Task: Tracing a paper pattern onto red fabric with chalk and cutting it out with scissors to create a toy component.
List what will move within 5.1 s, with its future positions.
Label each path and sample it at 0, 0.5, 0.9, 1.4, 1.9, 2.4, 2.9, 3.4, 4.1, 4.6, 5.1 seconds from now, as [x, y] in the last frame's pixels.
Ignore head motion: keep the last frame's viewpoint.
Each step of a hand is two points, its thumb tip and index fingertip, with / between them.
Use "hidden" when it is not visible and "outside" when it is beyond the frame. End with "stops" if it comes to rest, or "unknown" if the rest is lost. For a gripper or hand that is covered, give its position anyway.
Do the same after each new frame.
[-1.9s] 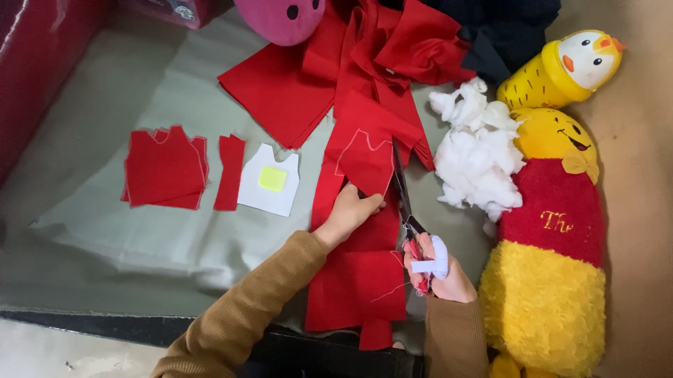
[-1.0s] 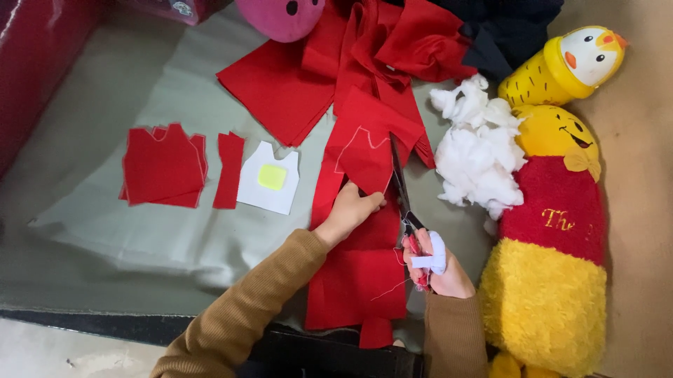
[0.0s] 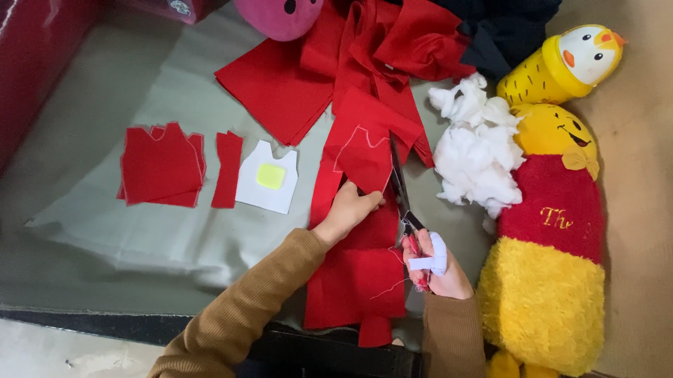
left hand: [381, 200]/[378, 191] [385, 175]/[376, 184] [386, 178]/[379, 186] [386, 177]/[381, 186] [384, 176]/[389, 190] [391, 181]/[383, 188] [395, 189]/[387, 200] [395, 254]/[383, 252] [389, 193]/[363, 205] [383, 173]/[362, 181] [379, 181]/[370, 187]
right hand: [425, 229]/[403, 242] [425, 234]/[402, 249] [416, 237]/[398, 247] [414, 238]/[396, 249] [422, 247]/[411, 257] [434, 247]/[430, 256] [447, 222]/[409, 245] [442, 220]/[415, 250] [429, 220]/[409, 251] [423, 223]/[394, 243] [420, 223]/[394, 243]

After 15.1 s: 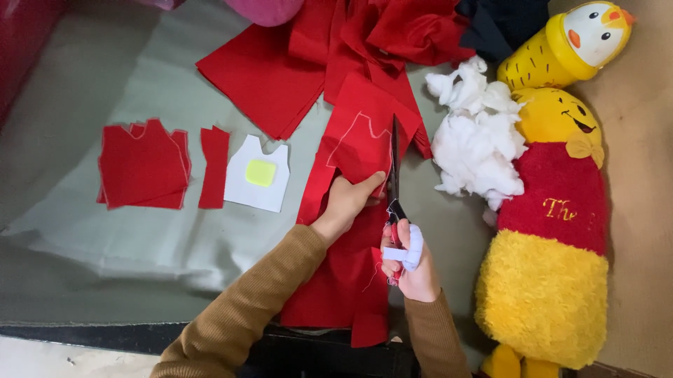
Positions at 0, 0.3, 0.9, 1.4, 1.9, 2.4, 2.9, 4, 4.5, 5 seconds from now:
black scissors with red and white handles: [393, 205] [394, 203] [397, 202] [391, 208] [393, 207] [397, 191] [400, 191] [406, 192] stops
red fabric with chalk outline: [361, 149] [361, 149] [361, 151] [352, 144] [345, 144] stops
left hand: [385, 175]/[368, 180] [386, 176]/[369, 179] [386, 177]/[370, 182] [380, 153]/[371, 160] [367, 151]/[358, 159] [363, 157]/[359, 168] [368, 160]/[363, 171] stops
right hand: [406, 219]/[387, 231] [406, 219]/[387, 230] [405, 218]/[389, 229] [397, 231]/[384, 241] [405, 228]/[394, 241] [425, 209]/[410, 218] [432, 208]/[408, 206] [435, 207]/[421, 216] stops

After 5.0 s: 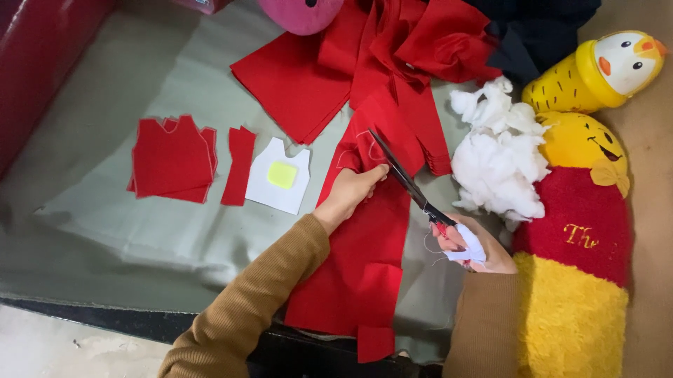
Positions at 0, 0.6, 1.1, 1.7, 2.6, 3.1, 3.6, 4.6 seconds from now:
right hand: [449, 222]/[438, 232] [456, 223]/[433, 222] [451, 223]/[433, 226] [445, 221]/[441, 234] [438, 229]/[434, 238] [441, 234]/[437, 237] [444, 237]/[437, 232] [442, 232]/[446, 233]

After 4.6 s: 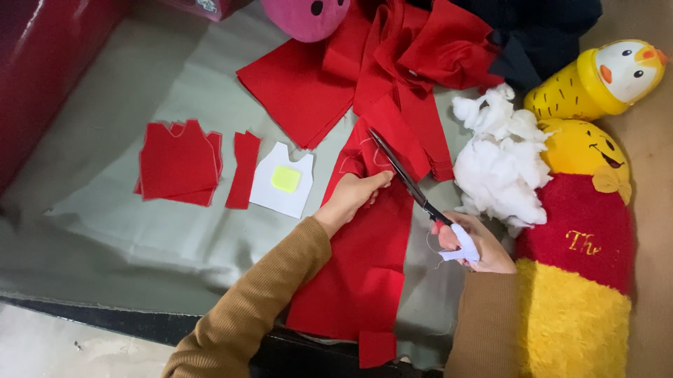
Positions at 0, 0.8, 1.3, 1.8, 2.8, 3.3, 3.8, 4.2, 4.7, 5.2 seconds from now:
right hand: [445, 236]/[449, 237] [446, 228]/[448, 232] [445, 233]/[445, 231] [446, 225]/[438, 227] [440, 229]/[450, 232] [438, 228]/[444, 230] [436, 222]/[442, 225] [436, 224]/[438, 226] [439, 225]/[448, 227] [433, 224]/[444, 226]

